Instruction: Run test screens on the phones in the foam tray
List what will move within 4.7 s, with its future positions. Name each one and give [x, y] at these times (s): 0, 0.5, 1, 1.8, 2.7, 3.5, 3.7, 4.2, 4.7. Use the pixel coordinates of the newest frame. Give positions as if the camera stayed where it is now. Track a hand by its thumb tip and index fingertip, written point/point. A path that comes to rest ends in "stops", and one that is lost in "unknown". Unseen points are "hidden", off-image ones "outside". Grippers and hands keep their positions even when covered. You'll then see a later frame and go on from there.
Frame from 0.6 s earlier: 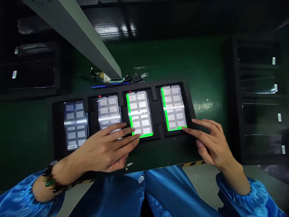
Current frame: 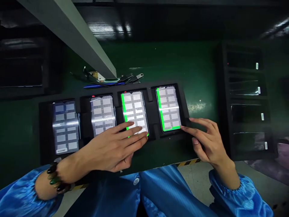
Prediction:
left hand: [133, 151]/[147, 140] [134, 138]/[148, 126] [131, 119]/[144, 106] [117, 110]/[129, 97] [122, 114]/[134, 102] [126, 144]/[140, 133] [128, 151]/[141, 140] [121, 146]/[134, 135] [123, 142]/[136, 132]
right hand: [194, 137]/[182, 128] [189, 126]/[179, 115] [183, 109]/[175, 98] [166, 101]/[158, 91] [174, 104]/[165, 96] [185, 137]/[173, 128] [186, 140]/[174, 130] [182, 135]/[170, 124] [179, 134]/[167, 123]

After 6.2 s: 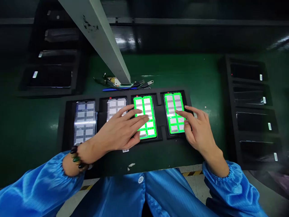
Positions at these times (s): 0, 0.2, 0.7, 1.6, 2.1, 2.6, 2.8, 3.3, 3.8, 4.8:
left hand: [138, 129]/[147, 121] [129, 129]/[139, 119] [133, 125]/[142, 116] [129, 132]/[141, 121] [132, 128]/[143, 118] [137, 125]/[149, 115] [127, 130]/[141, 120] [128, 120]/[139, 110] [136, 115]/[146, 108] [67, 115]/[74, 106]
right hand: [187, 121]/[177, 113] [193, 120]/[183, 113] [189, 114]/[178, 109] [188, 113]/[178, 107] [189, 112]/[179, 106] [190, 112]/[180, 105] [190, 112]/[180, 105] [183, 108]/[173, 101] [192, 104]/[181, 101] [154, 109]/[142, 103]

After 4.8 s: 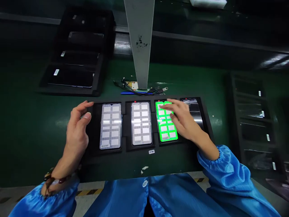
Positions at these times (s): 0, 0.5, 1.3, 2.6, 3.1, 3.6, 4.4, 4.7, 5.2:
left hand: [91, 113]/[96, 105] [108, 118]/[111, 109] [107, 154]/[112, 143] [119, 150]/[130, 140] [119, 132]/[128, 120] [120, 119]/[127, 108] [115, 119]/[121, 108] stops
right hand: [172, 114]/[162, 108] [151, 114]/[141, 109] [150, 151]/[139, 145] [167, 145]/[156, 138] [164, 128]/[152, 118] [160, 116]/[152, 106] [160, 117]/[153, 109] [165, 136]/[155, 127] [159, 123]/[152, 113]

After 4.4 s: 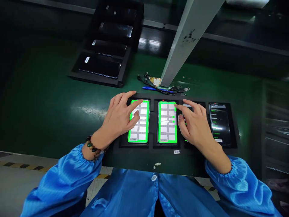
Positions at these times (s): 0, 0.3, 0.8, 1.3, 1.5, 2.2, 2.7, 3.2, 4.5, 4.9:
left hand: [135, 111]/[141, 102] [137, 111]/[143, 102] [137, 111]/[143, 101] [134, 119]/[141, 111] [133, 130]/[140, 123] [122, 139]/[131, 134] [136, 142]/[145, 134] [137, 135]/[142, 126] [125, 130]/[132, 120] [125, 125]/[131, 116]
right hand: [181, 116]/[174, 107] [184, 137]/[175, 125] [179, 123]/[172, 111] [174, 127]/[165, 117] [177, 140]/[165, 130] [174, 147]/[162, 138] [185, 145]/[175, 137] [183, 137]/[173, 129] [174, 136]/[162, 126] [168, 131]/[159, 120]

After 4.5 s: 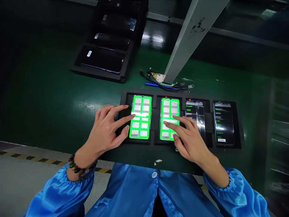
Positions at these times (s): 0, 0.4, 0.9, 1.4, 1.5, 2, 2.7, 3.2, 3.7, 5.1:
left hand: [127, 126]/[134, 117] [127, 121]/[133, 112] [137, 121]/[144, 113] [141, 115]/[146, 107] [146, 116]/[151, 108] [127, 115]/[127, 100] [124, 114]/[129, 107] [156, 125]/[163, 116] [159, 118]/[166, 109] [183, 128]/[190, 120]
right hand: [175, 134]/[164, 123] [170, 128]/[161, 117] [181, 125]/[172, 113] [182, 120]/[174, 109] [185, 120]/[177, 110] [247, 126]/[244, 114] [238, 133]/[228, 122] [207, 126]/[196, 116] [205, 124]/[194, 115] [236, 138]/[223, 128]

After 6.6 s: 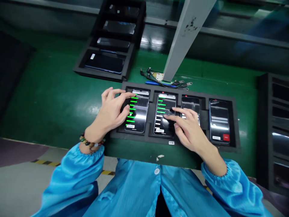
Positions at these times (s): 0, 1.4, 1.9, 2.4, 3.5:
left hand: [128, 106]/[134, 96] [123, 117]/[132, 109] [125, 116]/[132, 106] [137, 115]/[134, 97] [139, 110]/[132, 91]
right hand: [177, 125]/[165, 119] [182, 122]/[172, 112] [206, 127]/[196, 117] [221, 122]/[233, 111] [180, 113]/[192, 93]

